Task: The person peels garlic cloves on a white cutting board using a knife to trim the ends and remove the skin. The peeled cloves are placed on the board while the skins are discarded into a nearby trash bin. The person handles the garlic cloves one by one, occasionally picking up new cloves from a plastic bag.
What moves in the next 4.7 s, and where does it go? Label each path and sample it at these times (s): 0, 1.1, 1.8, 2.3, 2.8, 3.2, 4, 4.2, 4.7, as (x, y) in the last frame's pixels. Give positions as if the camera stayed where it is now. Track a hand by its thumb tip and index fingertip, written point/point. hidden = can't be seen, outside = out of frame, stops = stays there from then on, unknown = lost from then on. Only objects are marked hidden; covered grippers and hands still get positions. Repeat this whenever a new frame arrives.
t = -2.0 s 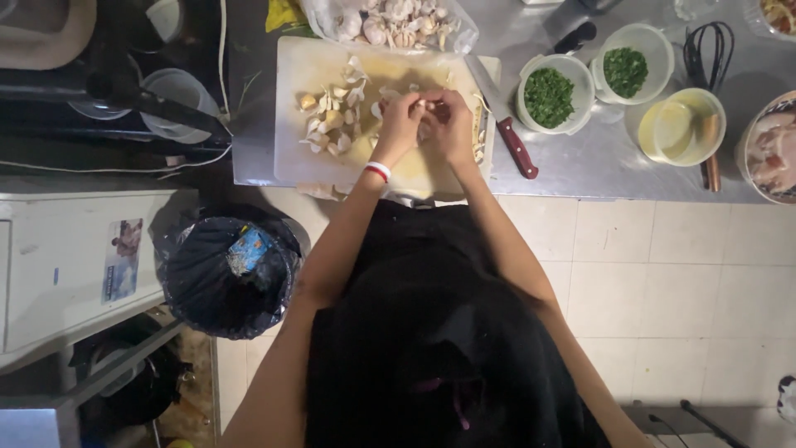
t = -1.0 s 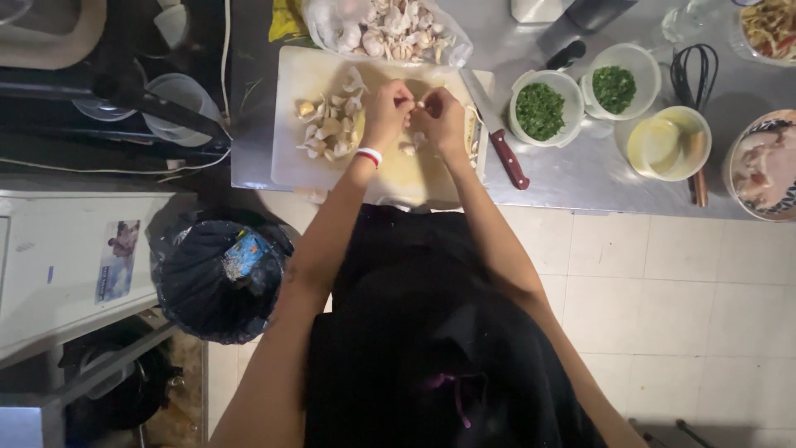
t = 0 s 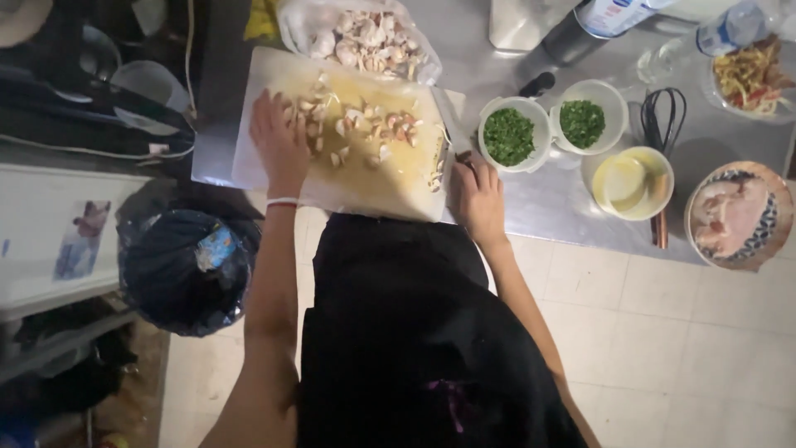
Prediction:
knife with red handle: (461, 147) (398, 182) (361, 193) (322, 199) (328, 198) (326, 197) (335, 201) (339, 197) (386, 178)
garlic clove: hidden hidden (290, 165) hidden hidden hidden hidden hidden (298, 145)
left hand: (303, 119)/(280, 94) (285, 157)/(290, 146) (289, 167)/(287, 162) (240, 153)/(247, 140) (337, 153)/(344, 120) (331, 147)/(345, 119) (281, 124)/(290, 106) (282, 162)/(302, 149) (305, 168)/(306, 164)
right hand: (462, 181)/(454, 166) (405, 216)/(406, 199) (362, 219)/(364, 199) (331, 224)/(319, 204) (332, 219)/(317, 200) (341, 224)/(319, 198) (337, 224)/(328, 201) (340, 225)/(343, 205) (381, 201)/(372, 202)

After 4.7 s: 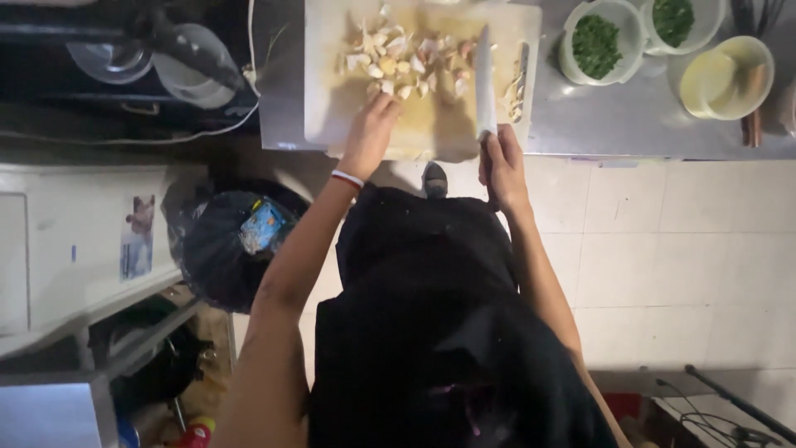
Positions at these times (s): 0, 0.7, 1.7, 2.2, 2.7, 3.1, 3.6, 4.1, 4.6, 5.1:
knife with red handle: (486, 112) (473, 88) (503, 73) (515, 78) (553, 73) (567, 67) (595, 57) (599, 39) (578, 45) (590, 37)
garlic clove: (388, 90) (459, 109) (496, 85) (502, 98) (500, 75) (534, 69) (574, 82) (571, 63) (555, 63) (557, 52)
left hand: (397, 114)/(398, 110) (460, 96)/(453, 96) (494, 80)/(486, 85) (499, 79)/(494, 78) (504, 73)/(506, 56) (537, 72)/(544, 60) (579, 69)/(573, 68) (574, 56)/(562, 52) (553, 60)/(545, 55) (557, 55)/(555, 42)
right hand: (493, 136)/(481, 139) (454, 115)/(484, 100) (485, 100)/(513, 101) (503, 97)/(523, 97) (543, 89)/(552, 99) (562, 78)/(571, 90) (582, 77)/(600, 64) (585, 56)/(587, 63) (568, 63)/(568, 73) (578, 49)/(578, 58)

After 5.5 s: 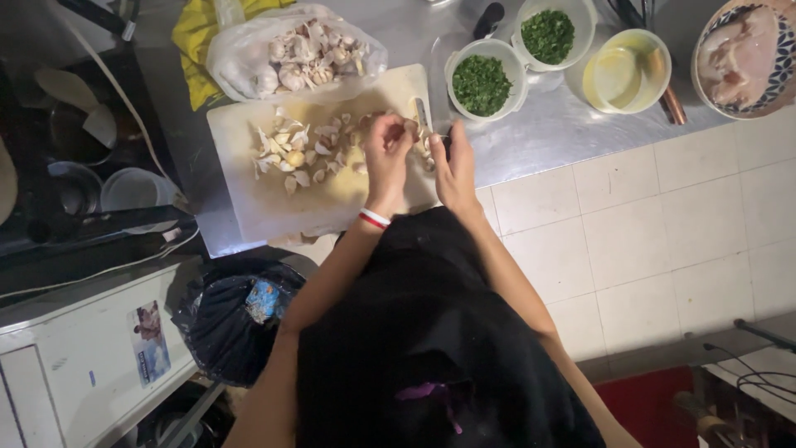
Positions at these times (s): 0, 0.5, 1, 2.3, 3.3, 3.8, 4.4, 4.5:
knife with red handle: (444, 115) (447, 111) (458, 113) (431, 132) (434, 148) (438, 142) stops
garlic clove: (409, 126) (415, 128) (418, 137) (419, 150) (425, 162) (429, 159) stops
left hand: (412, 125)/(406, 121) (415, 132)/(415, 118) (412, 134)/(420, 121) (417, 147)/(412, 144) (425, 163)/(426, 156) (432, 162)/(432, 153) stops
right hand: (435, 135)/(440, 139) (445, 122)/(455, 128) (434, 133)/(456, 124) (419, 154)/(435, 140) (427, 161)/(431, 158) (433, 161)/(437, 155) (430, 154)/(436, 154) (429, 150)/(436, 153)

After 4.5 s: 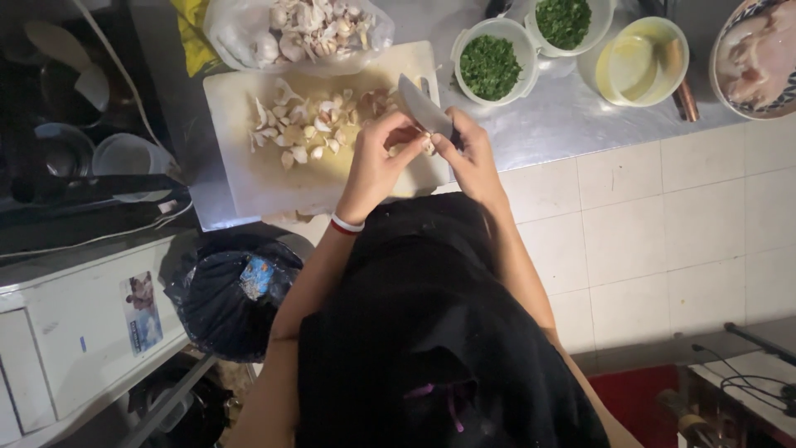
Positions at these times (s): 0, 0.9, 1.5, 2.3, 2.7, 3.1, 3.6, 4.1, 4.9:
knife with red handle: (435, 119) (442, 93) (417, 97) (447, 91) (420, 116) (420, 119) (424, 121) (446, 96) (532, 75)
garlic clove: (428, 134) (394, 98) (407, 108) (402, 110) (409, 131) (409, 133) (414, 135) hidden hidden
left hand: (434, 139)/(428, 129) (397, 103)/(395, 87) (406, 109)/(407, 104) (403, 114)/(406, 98) (407, 133)/(409, 122) (410, 134)/(410, 123) (414, 134)/(413, 128) (258, 123)/(253, 123) (227, 154)/(235, 158)
right hand: (430, 131)/(436, 135) (428, 107)/(442, 98) (410, 114)/(427, 105) (428, 114)/(441, 102) (406, 136)/(423, 131) (409, 138)/(421, 135) (415, 134)/(419, 135) (430, 122)/(450, 117) (533, 93)/(538, 75)

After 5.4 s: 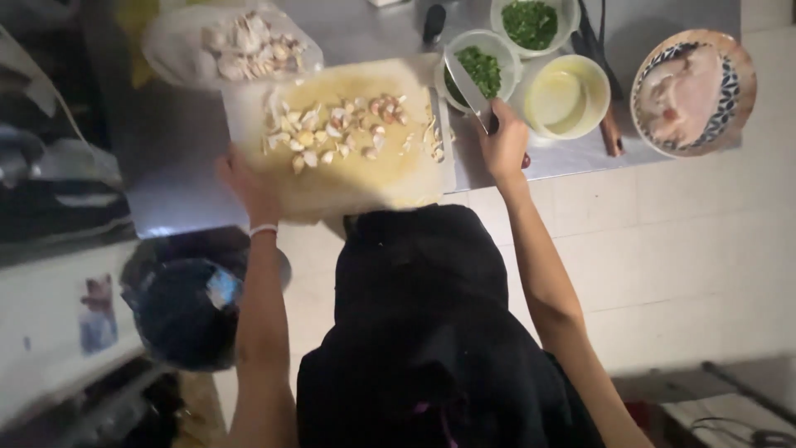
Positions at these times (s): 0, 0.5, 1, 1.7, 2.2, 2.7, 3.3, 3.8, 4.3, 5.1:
knife with red handle: (481, 108) (479, 105) (420, 120) (474, 132) (458, 137) (441, 183) (437, 183) (439, 181) (440, 192) (445, 190)
white cutting board: (338, 137) (378, 139) stops
garlic clove: hidden hidden (397, 146) (408, 148) (414, 150) hidden hidden hidden hidden hidden
left hand: (250, 151)/(239, 150) (316, 151)/(317, 134) (398, 146)/(398, 119) (407, 167)/(402, 148) (416, 152)/(415, 147) (439, 122)/(441, 104) (480, 147)/(483, 130) (485, 141)/(483, 138) (481, 151)/(481, 155) (478, 168)/(486, 159)
right hand: (473, 118)/(485, 107) (469, 146)/(488, 117) (409, 152)/(431, 125) (473, 171)/(477, 153) (457, 166)/(461, 152) (445, 206)/(451, 188) (443, 190)/(448, 184) (445, 191)/(447, 186) (450, 198)/(450, 194) (447, 191)/(453, 195)

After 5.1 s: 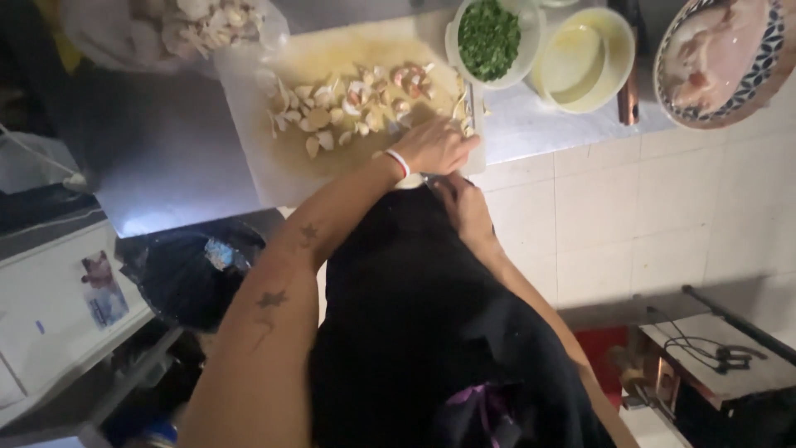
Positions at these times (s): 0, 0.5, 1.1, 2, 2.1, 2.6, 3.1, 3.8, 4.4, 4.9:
knife with red handle: (430, 178) (428, 171) (430, 171) (433, 161) (433, 162) (435, 157) (443, 151) (416, 140) (408, 144) (407, 147)
left hand: (466, 151)/(475, 139) (467, 141)/(467, 134) (455, 146)/(460, 141) (458, 126)/(465, 123) (457, 128)/(464, 124) (461, 100)/(463, 101) (401, 147)/(398, 136) (397, 168)/(400, 156) (393, 179)/(391, 167) (397, 184)/(392, 173)
right hand: (433, 181)/(439, 182) (435, 185)/(444, 185) (428, 172)/(432, 177) (436, 166)/(445, 168) (435, 165)/(443, 165) (442, 165)/(445, 148) (455, 165)/(456, 176) (405, 170)/(424, 156) (402, 170)/(419, 153) (407, 170)/(416, 166)

